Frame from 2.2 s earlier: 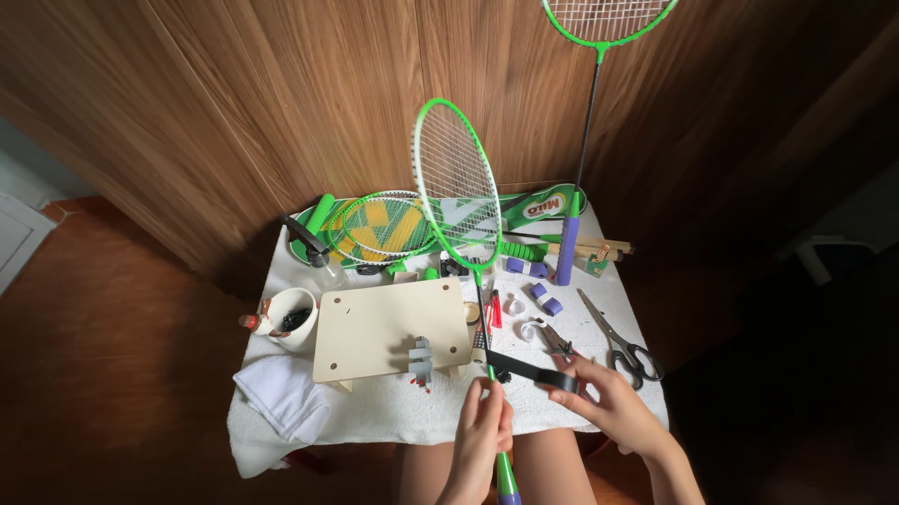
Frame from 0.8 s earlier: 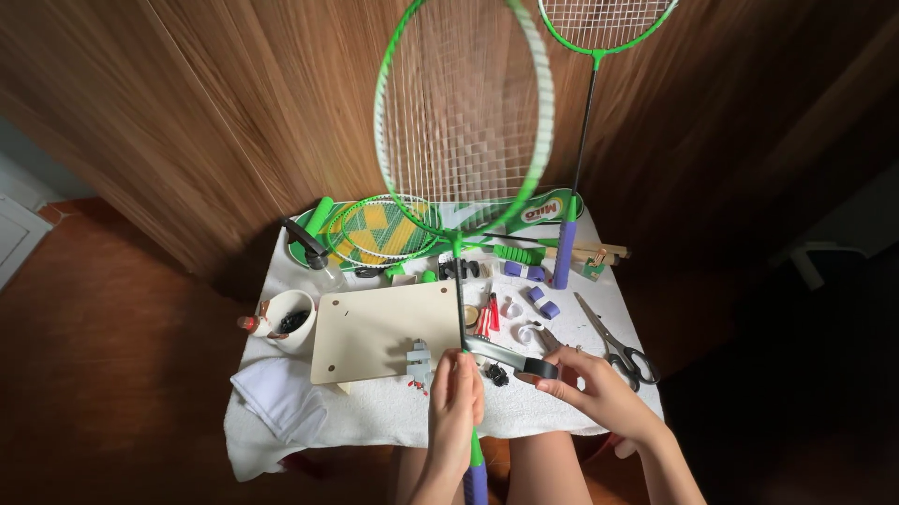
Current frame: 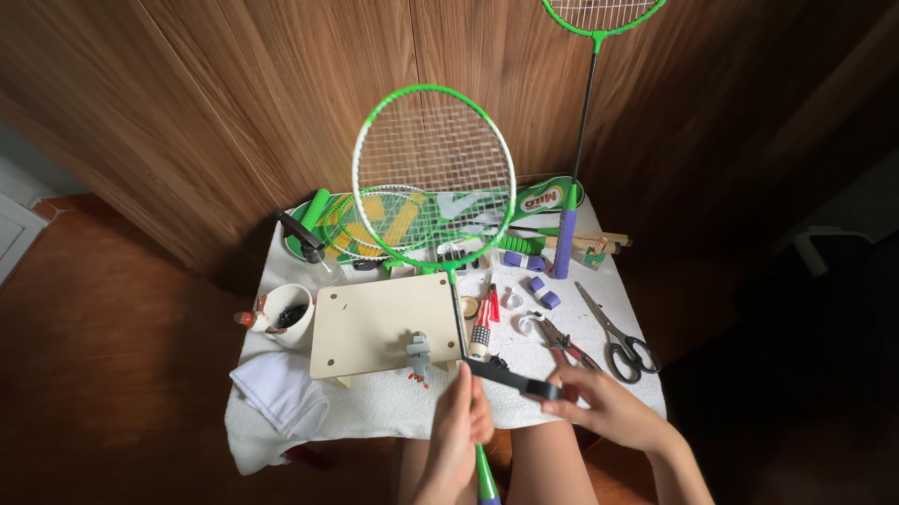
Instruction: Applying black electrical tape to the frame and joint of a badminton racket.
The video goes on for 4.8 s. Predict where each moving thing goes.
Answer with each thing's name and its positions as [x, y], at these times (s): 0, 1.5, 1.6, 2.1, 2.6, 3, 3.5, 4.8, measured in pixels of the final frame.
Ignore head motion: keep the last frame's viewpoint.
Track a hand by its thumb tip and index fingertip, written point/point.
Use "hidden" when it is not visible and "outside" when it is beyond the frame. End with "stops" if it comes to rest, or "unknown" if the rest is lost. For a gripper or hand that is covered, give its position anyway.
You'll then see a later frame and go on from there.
green and white badminton racket with purple grip: [451, 272] [443, 267] [445, 269] [448, 247] [463, 231] [446, 252] [455, 256] [448, 265]
roll of black electrical tape: [541, 391] [545, 392] [546, 394] [534, 376] [529, 373] [543, 380] [551, 393] [542, 399]
left hand: [459, 369]/[473, 400] [453, 365]/[467, 401] [456, 374]/[470, 403] [459, 369]/[479, 382] [458, 359]/[480, 381] [462, 368]/[480, 379] [474, 385]/[481, 387] [461, 372]/[471, 393]
right hand: [545, 408]/[543, 393] [537, 415]/[535, 390] [540, 415]/[538, 393] [539, 401]/[541, 386] [530, 393]/[532, 384] [545, 396]/[543, 384] [552, 408]/[553, 398] [545, 423]/[544, 401]

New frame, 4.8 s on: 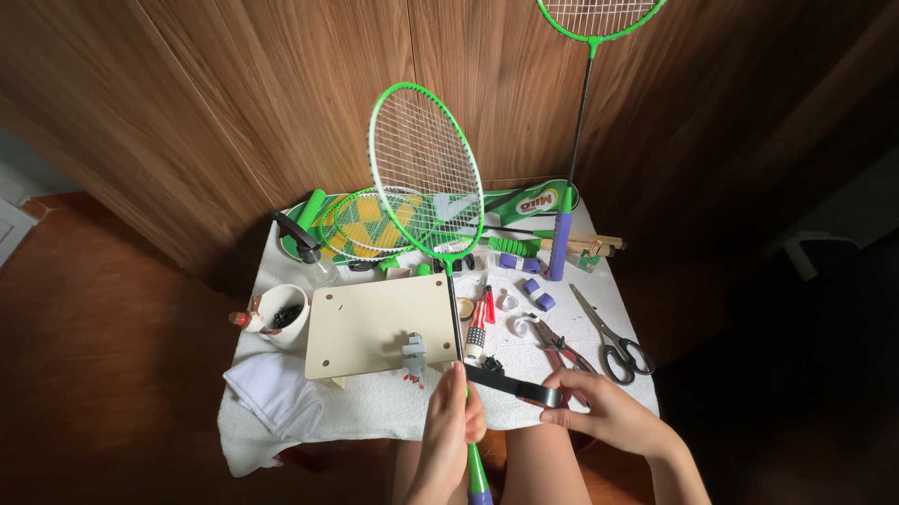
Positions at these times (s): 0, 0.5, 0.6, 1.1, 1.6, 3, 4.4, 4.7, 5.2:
green and white badminton racket with purple grip: [448, 262] [440, 233] [443, 221] [456, 216] [455, 212] [460, 257] [483, 207] [479, 208] [472, 202]
roll of black electrical tape: [539, 396] [531, 369] [530, 362] [531, 360] [528, 358] [535, 398] [525, 356] [523, 359] [514, 361]
left hand: [459, 368]/[469, 390] [460, 367]/[473, 378] [459, 358]/[474, 369] [470, 348]/[476, 350] [464, 343]/[478, 353] [467, 373]/[481, 398] [471, 349]/[488, 361] [472, 340]/[485, 367] [464, 338]/[480, 369]
right hand: [542, 420]/[542, 398] [534, 394]/[536, 374] [533, 388]/[536, 367] [535, 384]/[535, 366] [532, 383]/[533, 363] [537, 423]/[541, 409] [530, 378]/[531, 365] [528, 381]/[529, 366] [524, 387]/[520, 368]

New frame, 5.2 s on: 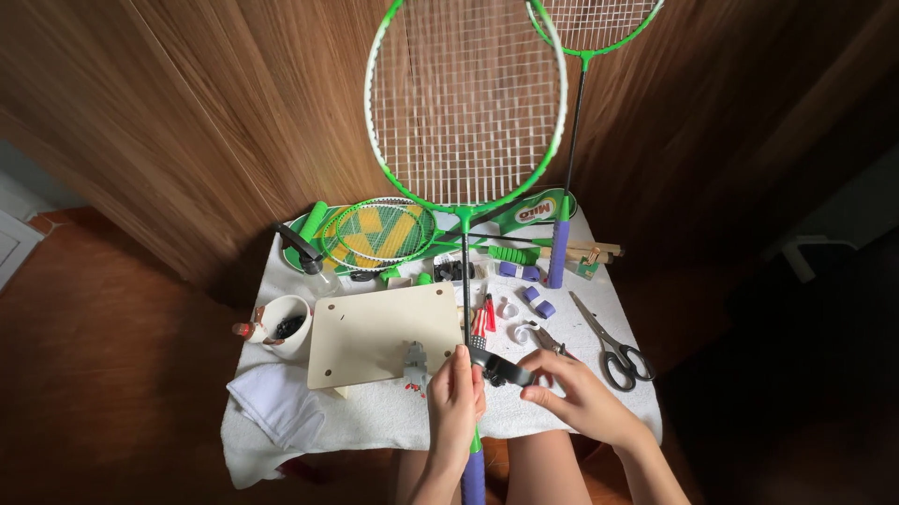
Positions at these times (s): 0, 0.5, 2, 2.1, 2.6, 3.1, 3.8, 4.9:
green and white badminton racket with purple grip: [465, 215] [469, 220] [457, 206] [463, 204] [468, 203] [470, 200] [463, 199] [452, 272]
roll of black electrical tape: [510, 372] [538, 379] [529, 363] [530, 364] [529, 365] [531, 365] [528, 367] [530, 435]
left hand: [460, 349]/[477, 380] [462, 360]/[477, 392] [462, 361]/[480, 369] [463, 361]/[482, 369] [482, 355]/[480, 370] [472, 357]/[478, 362] [466, 355]/[480, 362] [467, 404]/[481, 388]
right hand: [519, 397]/[516, 379] [533, 396]/[540, 376] [535, 382]/[538, 368] [535, 381]/[538, 367] [536, 383]/[538, 367] [539, 384]/[538, 367] [535, 386]/[533, 364] [533, 455]/[533, 439]

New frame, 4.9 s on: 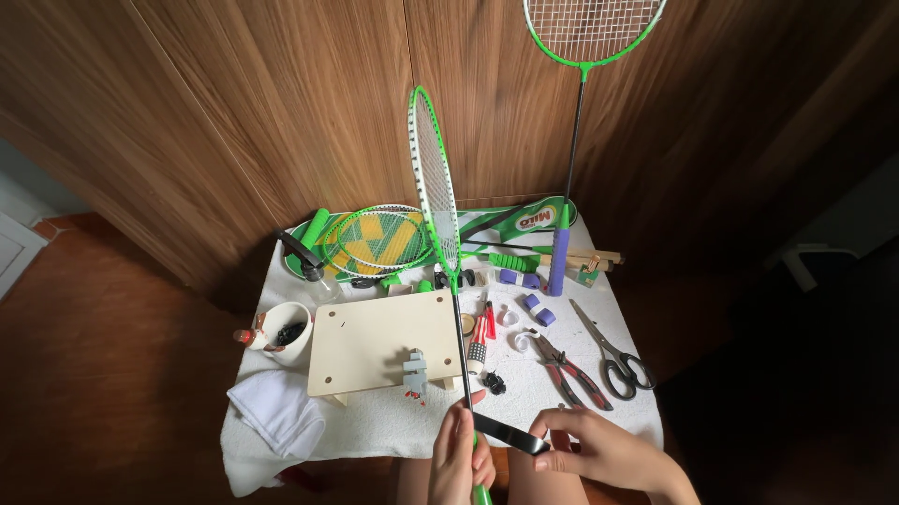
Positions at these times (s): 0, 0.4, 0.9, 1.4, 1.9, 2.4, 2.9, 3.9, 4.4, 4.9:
green and white badminton racket with purple grip: [454, 279] [457, 273] [465, 211] [474, 209] [482, 193] [473, 190] [483, 188] [464, 198] [465, 255] [479, 249]
roll of black electrical tape: [531, 443] [526, 431] [519, 376] [527, 382] [549, 381] [543, 377] [546, 379] [535, 382] [540, 422] [550, 429]
left hand: [469, 411]/[483, 396] [486, 428]/[490, 426] [475, 374]/[488, 380] [467, 373]/[483, 389] [474, 363]/[484, 369] [478, 366]/[483, 357] [478, 364]/[494, 363] [461, 362]/[480, 335] [496, 415]/[489, 376] [507, 438]/[495, 387]
right hand: [534, 463]/[534, 447] [532, 457]/[532, 443] [527, 397]/[528, 382] [526, 398]/[532, 377] [544, 392]/[552, 387] [539, 389]/[549, 384] [543, 390]/[553, 386] [540, 386]/[542, 379] [542, 431]/[546, 420] [554, 445]/[559, 430]

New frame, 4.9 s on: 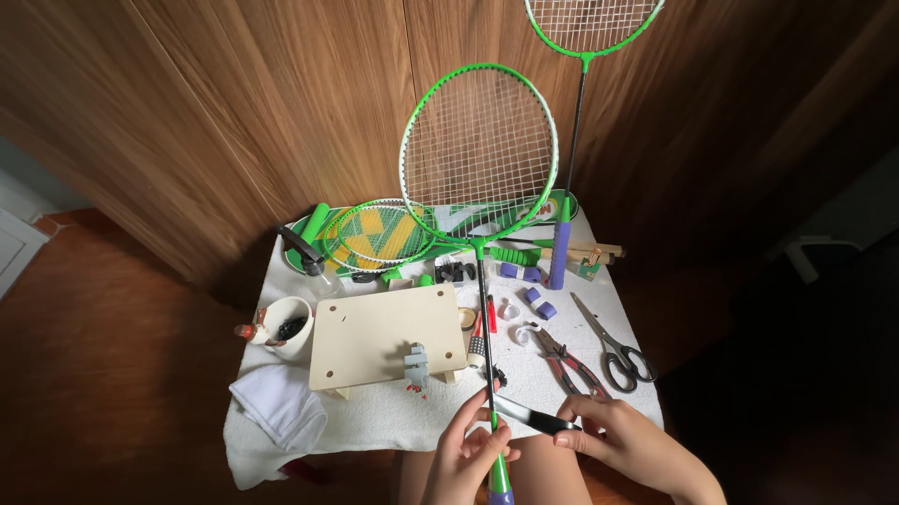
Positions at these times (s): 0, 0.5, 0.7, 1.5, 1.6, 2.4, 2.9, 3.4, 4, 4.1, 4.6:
green and white badminton racket with purple grip: [479, 245] [496, 236] [477, 208] [471, 163] [463, 157] [499, 146] [591, 186] [635, 224] [607, 164] [605, 161] [535, 145]
roll of black electrical tape: [551, 425] [557, 417] [551, 388] [538, 357] [534, 354] [522, 352] [463, 351] [485, 359] [485, 337] [483, 341] [496, 349]
left hand: [507, 433]/[496, 383] [512, 444]/[509, 412] [502, 403]/[509, 384] [496, 362]/[489, 341] [493, 360]/[485, 346] [479, 362]/[489, 350] [463, 373]/[469, 355] [443, 398]/[407, 342] [443, 383]/[414, 366] [444, 385]/[415, 368] [440, 395]/[417, 381]
right hand: [555, 440]/[559, 425] [564, 435]/[567, 423] [551, 404]/[559, 396] [536, 377]/[542, 360] [533, 376]/[534, 350] [527, 378]/[520, 342] [530, 329]/[501, 293] [553, 280]/[541, 280] [503, 352]/[506, 308] [473, 377]/[489, 323] [491, 367]/[504, 350]

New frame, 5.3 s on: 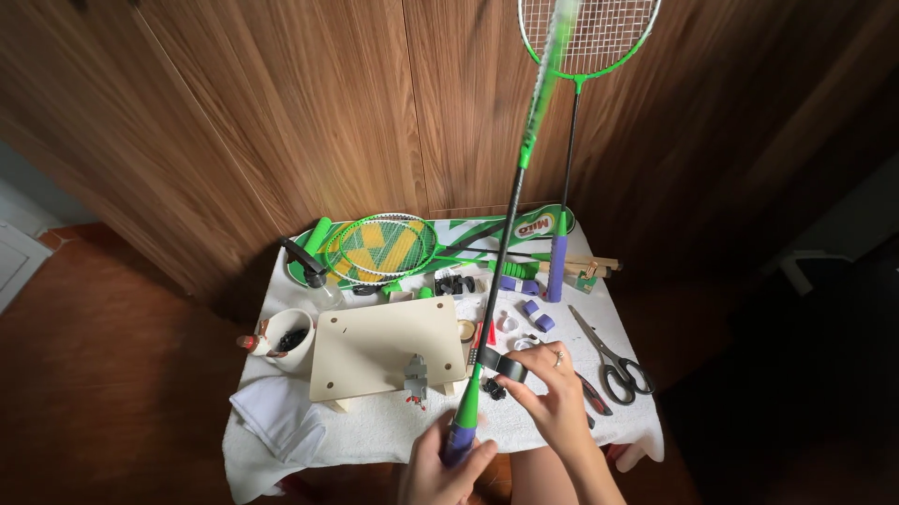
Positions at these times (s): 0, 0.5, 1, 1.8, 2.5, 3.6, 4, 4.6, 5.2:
green and white badminton racket with purple grip: [525, 151] [492, 152] [562, 167] [558, 184] [509, 178] [532, 211] [608, 213] [567, 209] [514, 160]
roll of black electrical tape: [507, 368] [520, 374] [517, 378] [507, 388] [508, 389] [488, 405] [510, 398] [464, 366] [493, 383]
left hand: [486, 441]/[481, 427] [484, 441]/[490, 418] [471, 451]/[494, 405] [500, 473]/[501, 418] [478, 444]/[493, 412] [487, 441]/[501, 447] [490, 465]/[476, 428] [450, 413]/[430, 400] [466, 422]/[461, 424]
right hand: [498, 384]/[508, 360] [511, 389]/[518, 364] [513, 394]/[520, 369] [506, 406]/[511, 383] [505, 407]/[508, 386] [529, 380]/[499, 353] [531, 335]/[520, 324] [467, 417]/[485, 353] [495, 399]/[499, 377]

